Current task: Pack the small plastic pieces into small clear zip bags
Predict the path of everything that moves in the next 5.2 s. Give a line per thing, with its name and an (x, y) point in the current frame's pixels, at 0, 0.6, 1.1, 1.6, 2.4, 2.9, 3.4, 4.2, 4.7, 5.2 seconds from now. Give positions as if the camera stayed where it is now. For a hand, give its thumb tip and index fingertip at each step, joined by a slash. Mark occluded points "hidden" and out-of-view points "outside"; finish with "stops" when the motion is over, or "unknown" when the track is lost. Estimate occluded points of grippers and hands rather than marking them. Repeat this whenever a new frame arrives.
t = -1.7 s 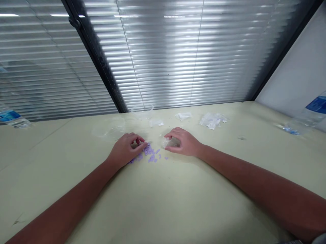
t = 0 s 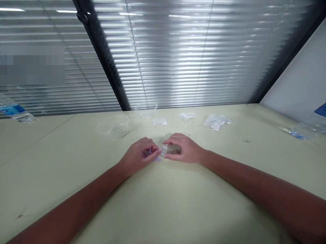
small clear zip bag: (166, 150) (166, 153) (165, 150) (177, 134) (175, 138) stops
left hand: (159, 151)/(156, 156) (162, 153)/(163, 157) (158, 150)/(160, 152) (159, 152)/(158, 156) (160, 153)/(160, 154) stops
right hand: (165, 158)/(163, 147) (164, 163)/(162, 151) (165, 157)/(163, 146) (176, 137)/(177, 132) (178, 139)/(175, 135) stops

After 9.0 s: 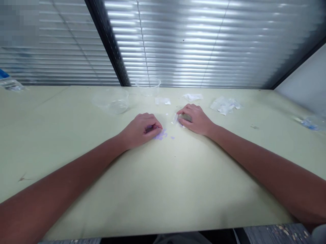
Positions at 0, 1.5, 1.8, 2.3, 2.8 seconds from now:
small clear zip bag: (178, 119) (204, 107) stops
small clear zip bag: (162, 101) (163, 106) (163, 107) (171, 114) (177, 121)
left hand: (161, 130)/(160, 132) (156, 109)/(159, 107) (157, 109)/(160, 111) (162, 110)/(166, 113) (168, 117)/(172, 119)
right hand: (181, 120)/(178, 116) (182, 121)/(175, 120) (181, 120)/(175, 119) (174, 125)/(172, 109) (172, 133)/(171, 115)

